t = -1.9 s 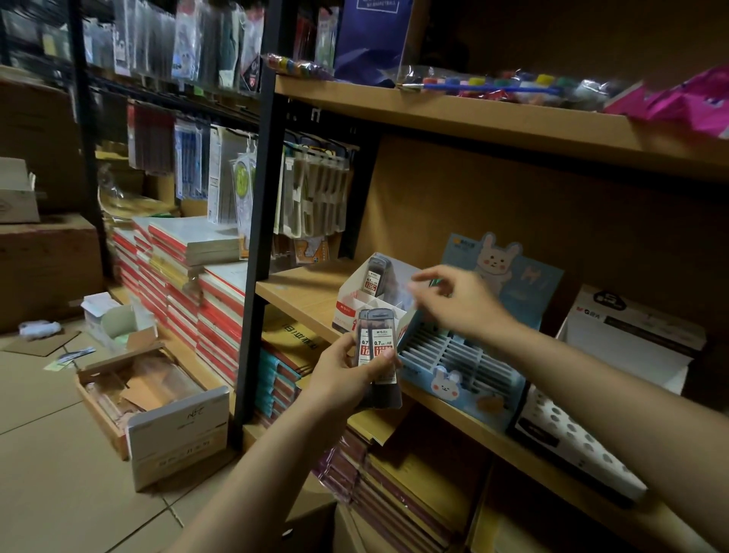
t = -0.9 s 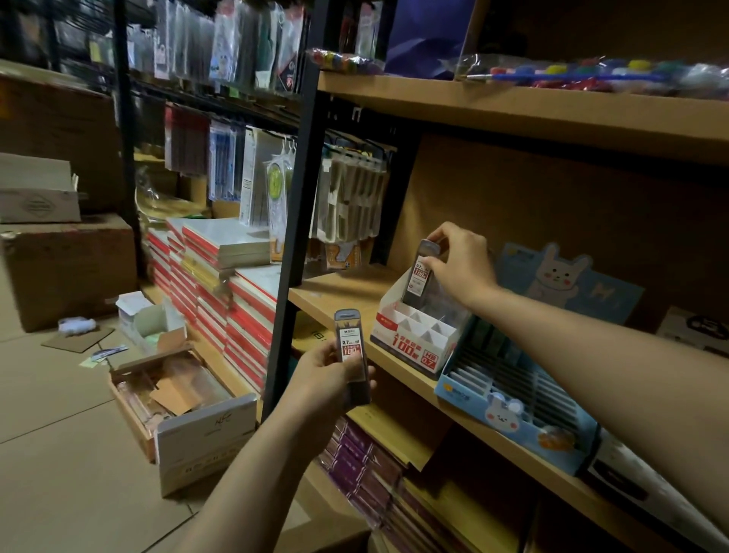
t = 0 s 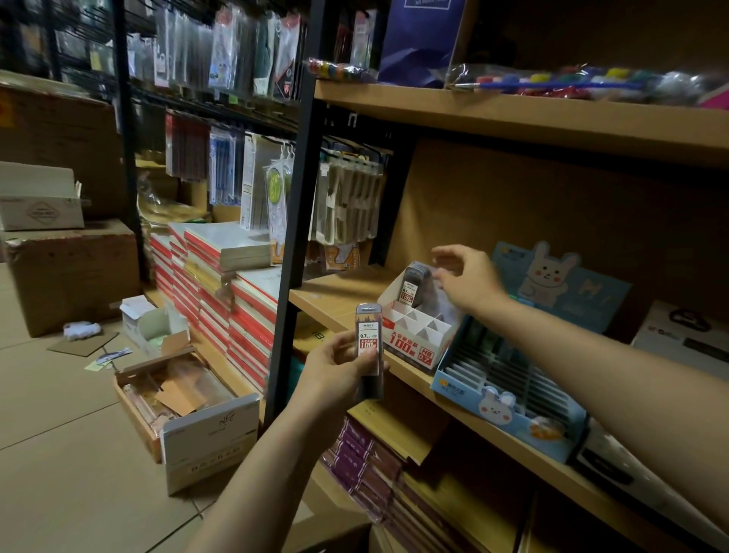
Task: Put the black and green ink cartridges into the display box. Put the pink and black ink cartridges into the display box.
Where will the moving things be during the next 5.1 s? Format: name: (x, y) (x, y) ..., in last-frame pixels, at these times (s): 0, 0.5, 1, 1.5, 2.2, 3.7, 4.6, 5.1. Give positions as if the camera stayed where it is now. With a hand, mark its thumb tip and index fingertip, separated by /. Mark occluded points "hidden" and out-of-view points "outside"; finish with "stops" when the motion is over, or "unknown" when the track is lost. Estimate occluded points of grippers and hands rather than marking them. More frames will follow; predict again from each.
black lead refill case: (368, 345) (465, 272) (455, 277) (445, 286) (436, 298) hidden hidden hidden
left hand: (374, 349)/(372, 328) (399, 353)/(390, 321) (449, 333)/(427, 325) (449, 339)/(405, 294) (448, 337)/(388, 287) outside outside outside
right hand: (439, 271)/(432, 250) (478, 257)/(477, 233) (462, 253)/(461, 247) (453, 266)/(453, 254) (437, 275)/(442, 271) outside outside outside

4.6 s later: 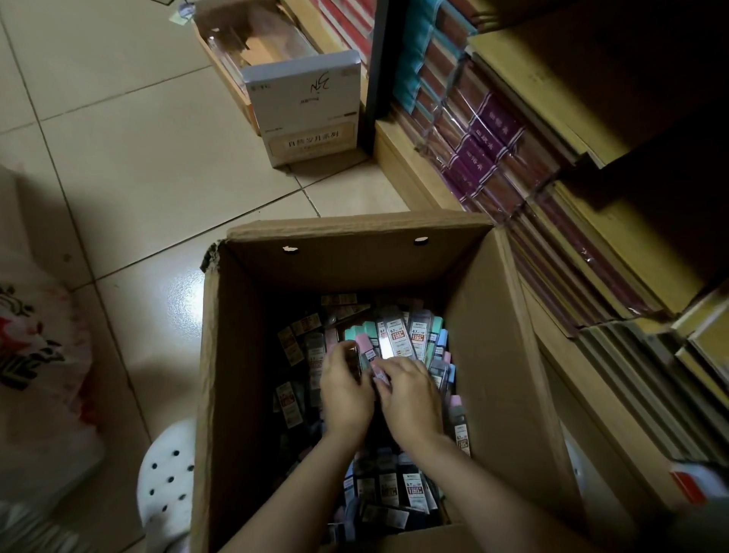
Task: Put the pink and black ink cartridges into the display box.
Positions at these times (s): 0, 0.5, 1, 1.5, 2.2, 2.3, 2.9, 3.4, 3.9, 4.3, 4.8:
black lead refill case: (419, 335) (419, 335) (416, 334) (397, 334) hidden hidden hidden hidden outside outside outside
pink lead refill case: (370, 355) (382, 355) (357, 355) (351, 353) outside hidden hidden hidden hidden hidden hidden
green lead refill case: (352, 345) (366, 350) (344, 342) (336, 337) outside hidden hidden hidden hidden hidden hidden
left hand: (366, 367)/(357, 342) (375, 378)/(372, 358) (365, 361)/(357, 348) (353, 352)/(345, 339) outside unknown
right hand: (377, 374)/(373, 354) (379, 379)/(386, 348) (407, 347)/(412, 330) (395, 346)/(401, 327) unknown

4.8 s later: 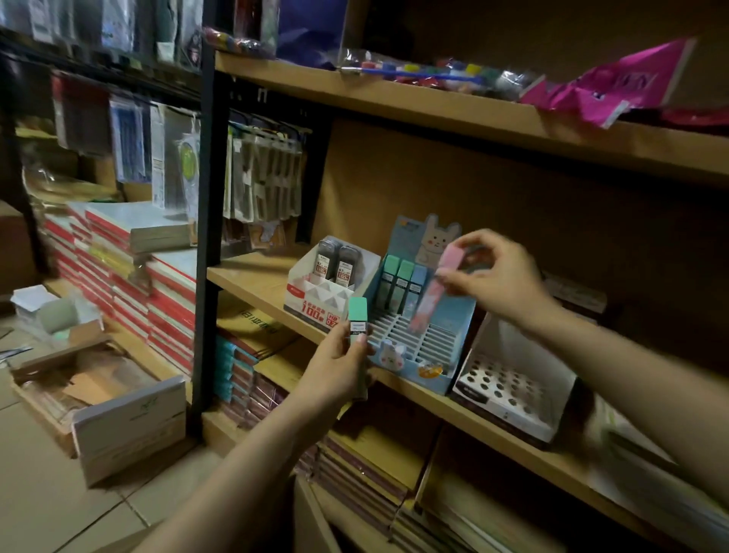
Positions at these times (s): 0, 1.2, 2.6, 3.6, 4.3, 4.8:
pink lead refill case: (437, 286) (443, 301) stops
green lead refill case: (358, 327) (358, 332) (389, 278) stops
left hand: (364, 331)/(377, 320) (359, 337)/(368, 325) (377, 371)/(378, 330) (358, 385)/(364, 340) outside outside
right hand: (437, 278)/(446, 254) (446, 293)/(448, 283) (395, 257)/(399, 251) (398, 279)/(393, 265) outside/(333, 523) outside/(335, 523)

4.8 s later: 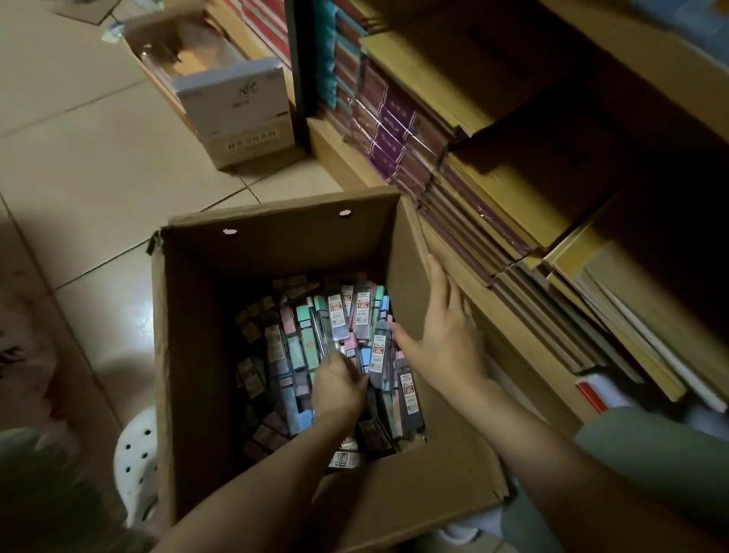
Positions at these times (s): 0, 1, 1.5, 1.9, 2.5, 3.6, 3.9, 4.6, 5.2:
pink lead refill case: (352, 351) (310, 336) (324, 277) (462, 24) outside outside outside outside outside
black lead refill case: (378, 352) (376, 344) (364, 283) (546, 78) outside outside outside stops
left hand: (365, 372)/(348, 363) (317, 345)/(311, 339) (334, 290)/(326, 238) (469, 47)/outside outside outside outside (675, 37)/outside (633, 38)/outside
right hand: (388, 320)/(436, 252) (376, 358)/(380, 318) (359, 285)/(366, 232) (551, 45)/outside unknown

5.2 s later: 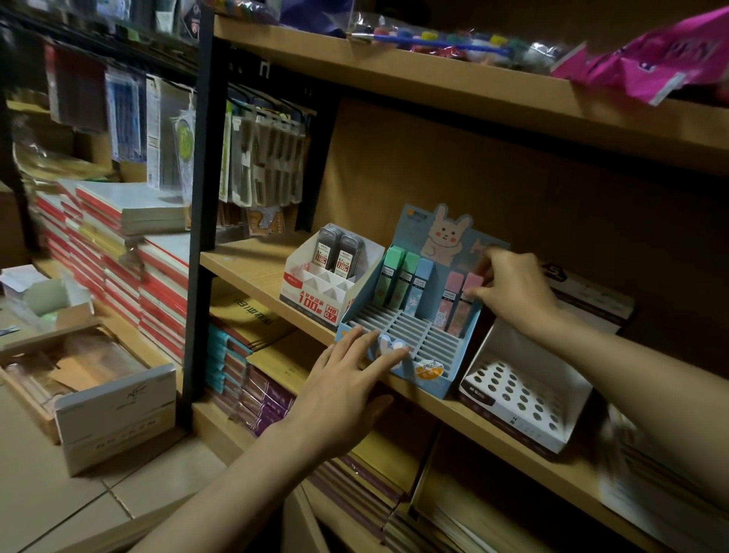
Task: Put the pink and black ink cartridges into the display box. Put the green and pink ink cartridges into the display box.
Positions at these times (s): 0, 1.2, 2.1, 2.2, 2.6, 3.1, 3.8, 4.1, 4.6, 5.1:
pink lead refill case: (466, 302) hidden hidden hidden hidden hidden (454, 312) stops
black lead refill case: hidden outside outside outside outside outside (430, 270) (373, 217) (344, 249) (343, 259)
green lead refill case: hidden hidden outside outside outside outside (311, 306) (286, 300) (285, 296) (297, 301)
left hand: (393, 392)/(407, 337) outside outside outside outside outside (311, 317)/(317, 292) (288, 303)/(288, 281) (286, 298)/(285, 276) (296, 307)/(296, 286)
right hand: (466, 294)/(473, 275) outside outside outside outside outside/(267, 521) (428, 265)/(447, 223) (372, 207)/(388, 177) (345, 237)/(349, 217) (347, 229)/(348, 225)

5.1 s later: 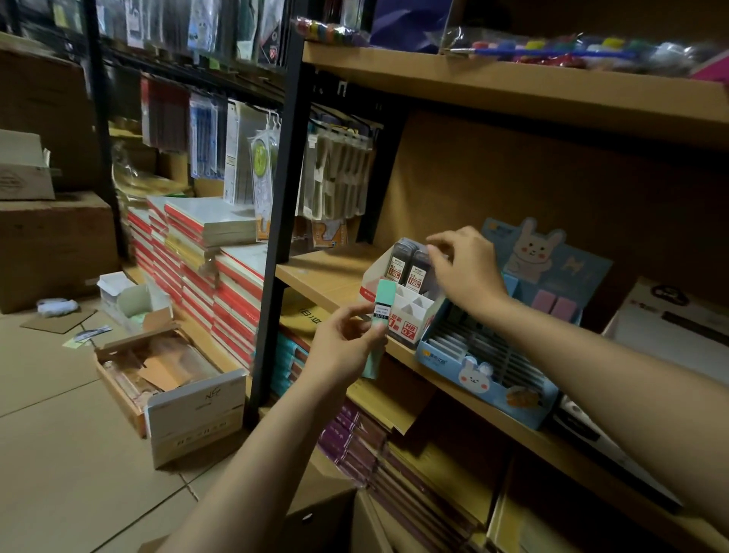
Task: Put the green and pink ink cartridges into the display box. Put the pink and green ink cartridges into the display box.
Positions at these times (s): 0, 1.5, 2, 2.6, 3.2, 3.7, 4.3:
green lead refill case: (380, 318) (485, 298) (499, 303) hidden hidden hidden hidden
left hand: (381, 325)/(380, 303) (443, 401)/(458, 345) (415, 435)/(436, 377) outside outside outside outside
right hand: (428, 245)/(427, 240) (486, 293)/(494, 279) (507, 317)/(504, 300) outside outside outside outside

